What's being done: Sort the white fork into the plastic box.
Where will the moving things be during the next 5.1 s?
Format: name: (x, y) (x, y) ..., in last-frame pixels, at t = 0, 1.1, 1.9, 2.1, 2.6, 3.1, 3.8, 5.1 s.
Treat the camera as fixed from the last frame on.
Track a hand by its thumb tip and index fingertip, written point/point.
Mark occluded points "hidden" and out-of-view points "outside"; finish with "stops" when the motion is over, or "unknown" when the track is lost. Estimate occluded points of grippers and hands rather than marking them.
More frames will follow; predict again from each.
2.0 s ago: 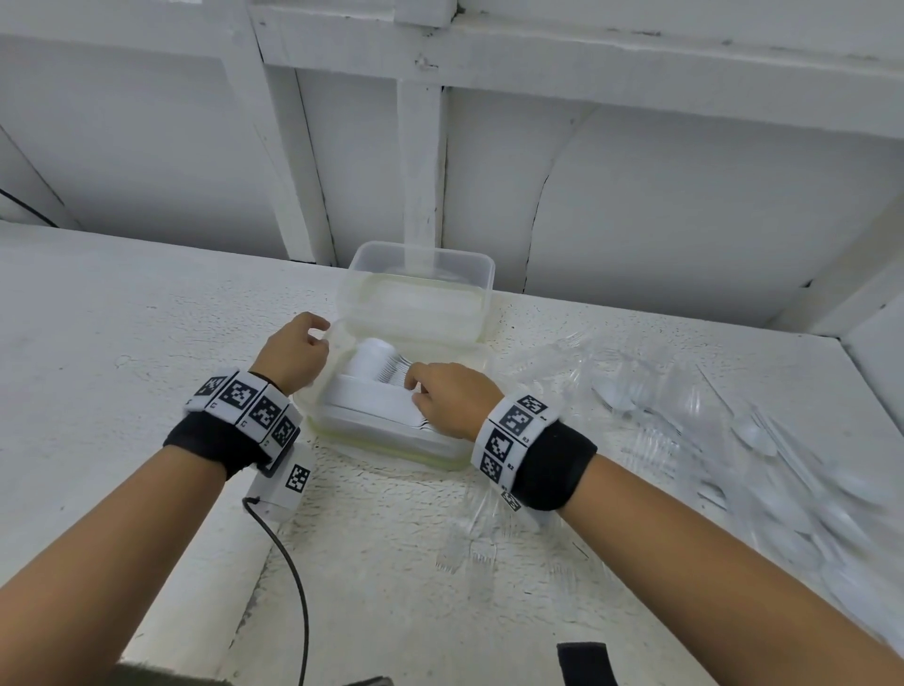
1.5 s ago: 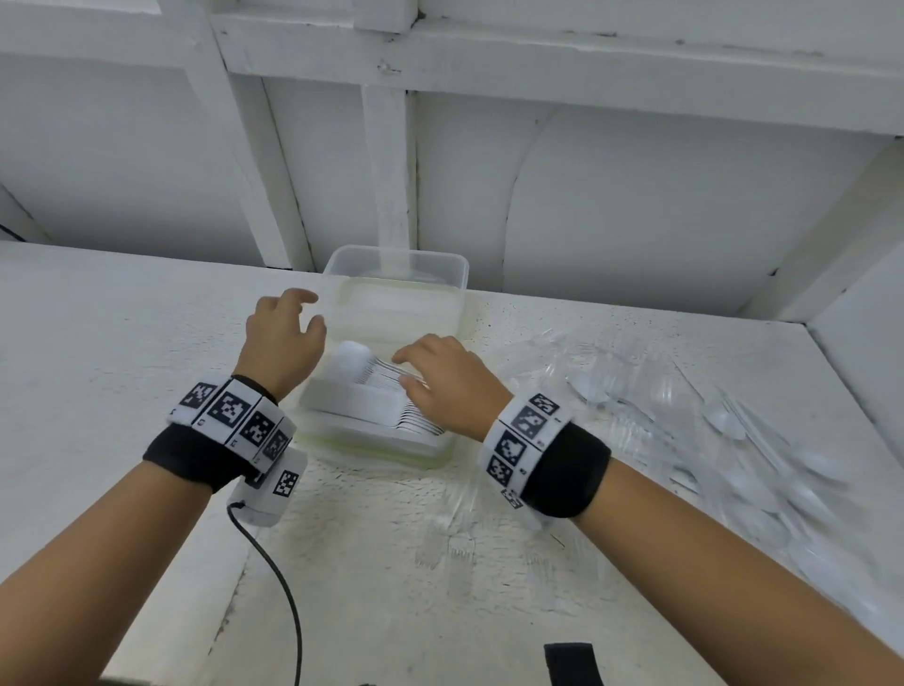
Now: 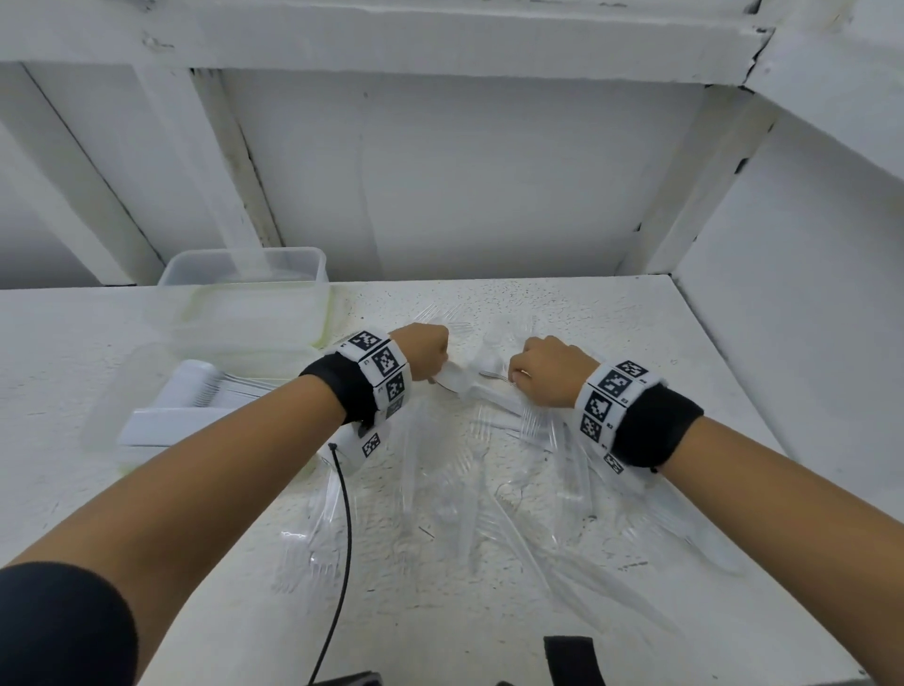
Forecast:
bunch of white plastic spoons: (452, 378) (390, 301) (429, 428) (437, 429) (344, 319) (372, 333) (446, 400) (270, 305)
bunch of white plastic spoons: hidden (467, 382) (466, 331) (488, 311) (471, 370) (457, 358) (486, 331) (475, 300)
left hand: (440, 349)/(436, 355) (398, 297)/(401, 295) (422, 436)/(419, 423) (428, 414)/(420, 419) (360, 287)/(386, 298) (407, 321)/(400, 321) (431, 419)/(424, 413) (314, 312)/(298, 316)
right hand: (513, 368)/(515, 378) (471, 396)/(475, 365) (474, 318)/(472, 323) (495, 279)/(487, 286) (456, 384)/(483, 382) (472, 360)/(468, 375) (480, 348)/(484, 345) (463, 299)/(463, 264)

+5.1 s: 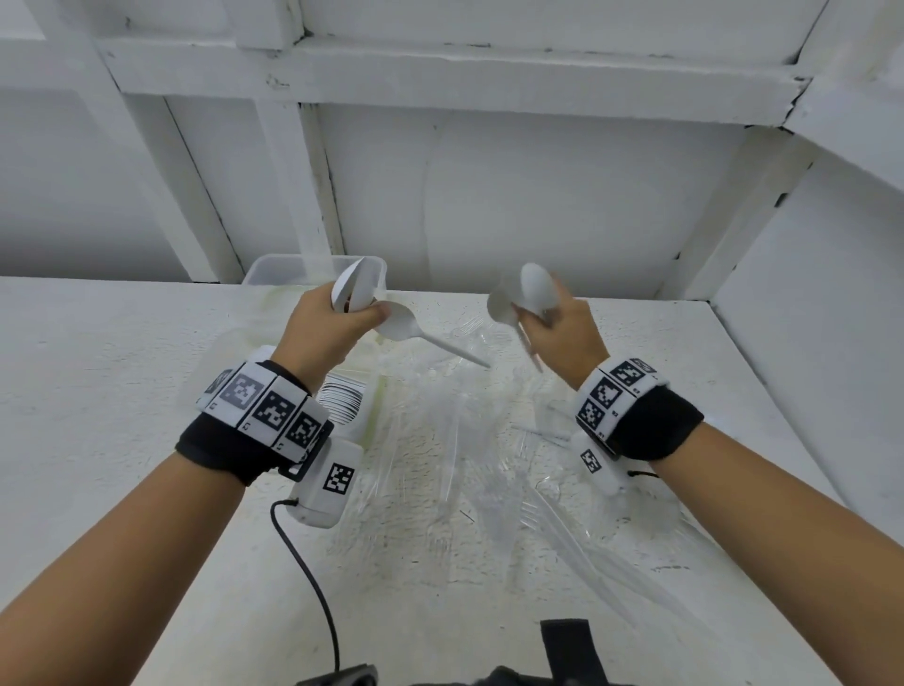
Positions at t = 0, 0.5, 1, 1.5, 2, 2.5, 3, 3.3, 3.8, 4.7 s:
bunch of white plastic spoons: (353, 294) (379, 319) (385, 368) (395, 378) (393, 407) (401, 369) (388, 395) (415, 399) (404, 407) (398, 390)
bunch of white plastic spoons: (525, 304) (455, 332) (468, 345) (452, 353) (463, 355) (468, 355) (477, 343) (443, 353) (460, 321) (437, 333)
left hand: (388, 302)/(374, 306) (415, 329)/(395, 336) (369, 300)/(413, 342) (388, 322)/(404, 363) (418, 341)/(436, 362) (424, 347)/(430, 336) (397, 330)/(411, 327) (407, 320)/(463, 334) (405, 319)/(423, 333) (395, 301)/(403, 324)
right hand: (515, 301)/(516, 271) (438, 343)/(457, 356) (440, 343)/(445, 352) (419, 347)/(422, 357) (433, 346)/(430, 358) (438, 345)/(439, 360) (457, 329)/(466, 342) (425, 335)/(431, 348) (443, 328)/(448, 316) (430, 344)/(431, 323)

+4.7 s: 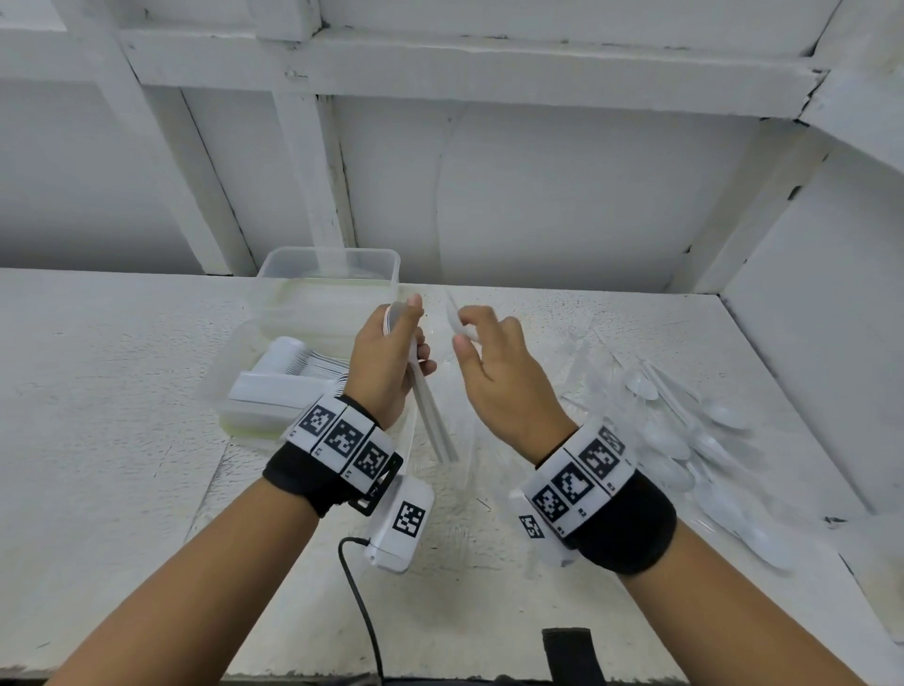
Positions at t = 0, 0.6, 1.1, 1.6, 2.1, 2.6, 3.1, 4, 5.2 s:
bunch of white plastic spoons: (420, 379) (424, 354) (418, 320) (400, 324) (327, 351) (288, 356) (293, 371) (292, 372) hidden
left hand: (417, 291)/(424, 314) (386, 273)/(402, 307) (427, 322)/(456, 329) (400, 336)/(398, 348) (323, 333)/(320, 329) (223, 337)/(228, 338) (225, 344)/(230, 337) (224, 341)/(228, 338) (626, 353)/(635, 352)
right hand: (453, 334)/(452, 313) (431, 368)/(436, 339) (436, 340)/(428, 338) (405, 309)/(407, 293) (343, 350)/(343, 347) (316, 352)/(314, 343) (325, 363)/(330, 372) (323, 351)/(334, 367) (701, 385)/(684, 387)

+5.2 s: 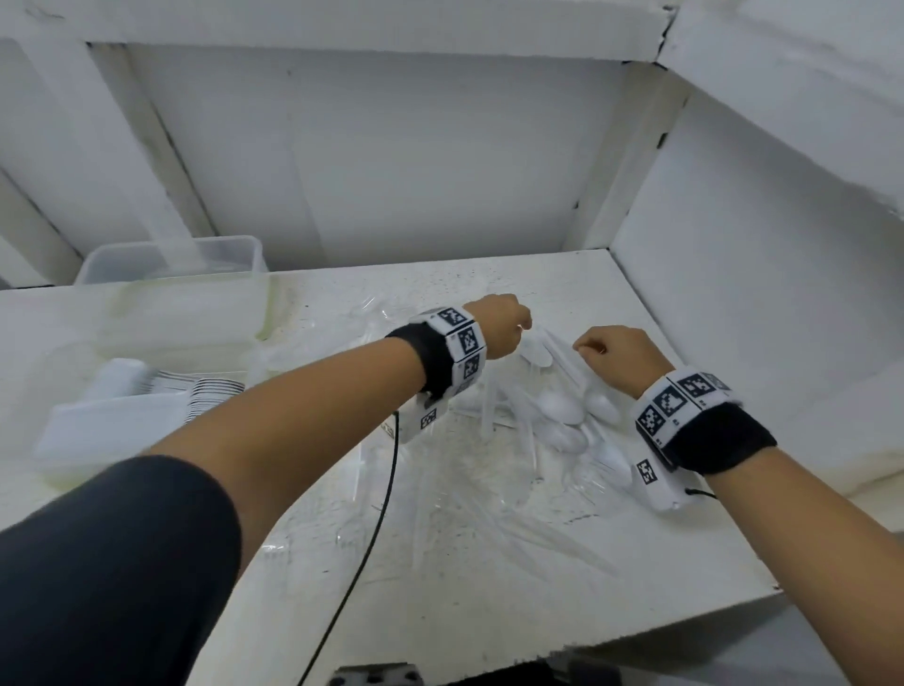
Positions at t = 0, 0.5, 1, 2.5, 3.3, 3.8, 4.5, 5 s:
bunch of white plastic spoons: hidden (544, 340) (561, 339) (577, 348) (592, 360) (564, 295) (552, 384) (549, 378)
bunch of white plastic spoons: hidden (605, 366) (609, 358) (618, 337) (676, 271) (679, 222) (615, 395) (612, 391)
left hand: (515, 324)/(526, 321) (511, 336)/(513, 336) (536, 337)/(533, 337) (559, 341)/(546, 349) (558, 355)/(566, 347) (540, 312)/(533, 318) (521, 386)/(511, 385) (527, 377)/(520, 376)
right hand: (588, 347)/(575, 349) (608, 359)/(613, 351) (630, 346)/(620, 353) (621, 345)/(627, 355) (673, 255)/(667, 253) (660, 221)/(674, 203) (604, 409)/(636, 414) (633, 398)/(640, 414)

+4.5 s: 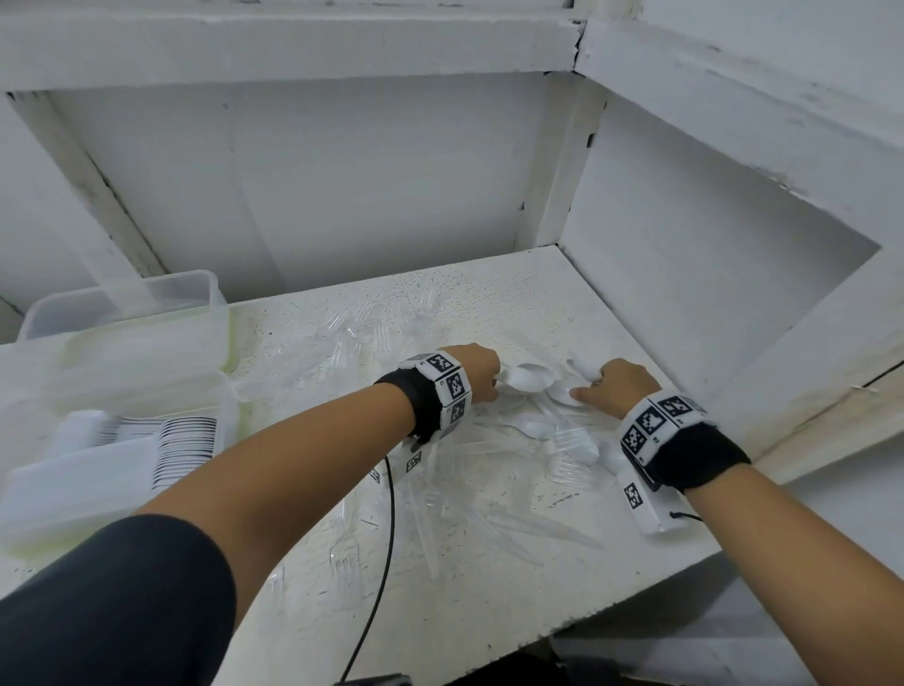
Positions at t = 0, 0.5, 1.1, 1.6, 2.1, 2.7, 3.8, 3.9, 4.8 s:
bunch of white plastic spoons: (520, 378) (516, 372) (459, 272) (314, 335) (224, 403) (214, 454) (247, 438) (248, 425) (237, 418)
bunch of white plastic spoons: (579, 379) (576, 376) (580, 278) (399, 282) (298, 303) (252, 337) (291, 324) (284, 319) (283, 344)
left hand: (492, 384)/(481, 384) (496, 374)/(489, 374) (470, 274)/(473, 281) (340, 336)/(350, 354) (220, 367)/(261, 386) (219, 394)/(267, 428) (258, 400)/(292, 410) (256, 398)/(283, 408) (248, 395)/(273, 393)
right hand: (571, 394)/(600, 395) (596, 380)/(603, 394) (581, 271)/(582, 271) (362, 287)/(357, 277) (264, 320)/(283, 335) (222, 348)/(236, 362) (242, 337)/(261, 338) (236, 323)/(245, 299) (230, 341)/(253, 356)

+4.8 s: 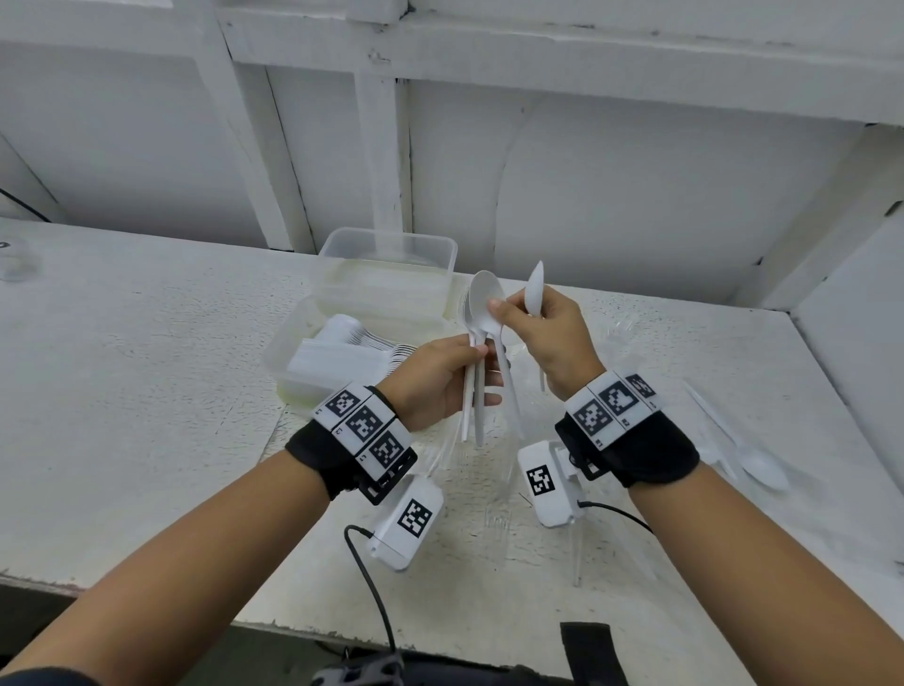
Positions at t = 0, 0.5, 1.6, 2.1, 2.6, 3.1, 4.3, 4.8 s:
bunch of white plastic spoons: (472, 361) (478, 368) (494, 349) (492, 359) (480, 342) (403, 339) (349, 338) (367, 341)
left hand: (484, 345)/(507, 351) (494, 358)/(516, 360) (502, 349)/(513, 355) (503, 358)/(514, 366) (482, 353)/(472, 372) (407, 316)/(405, 339) (305, 295)/(307, 305) (312, 259)/(318, 253)
right hand: (490, 297)/(506, 315) (481, 308)/(488, 301) (514, 294)/(497, 312) (534, 276)/(532, 273) (475, 319)/(488, 318) (433, 340)/(435, 334) (387, 334)/(384, 344) (413, 303)/(405, 304)

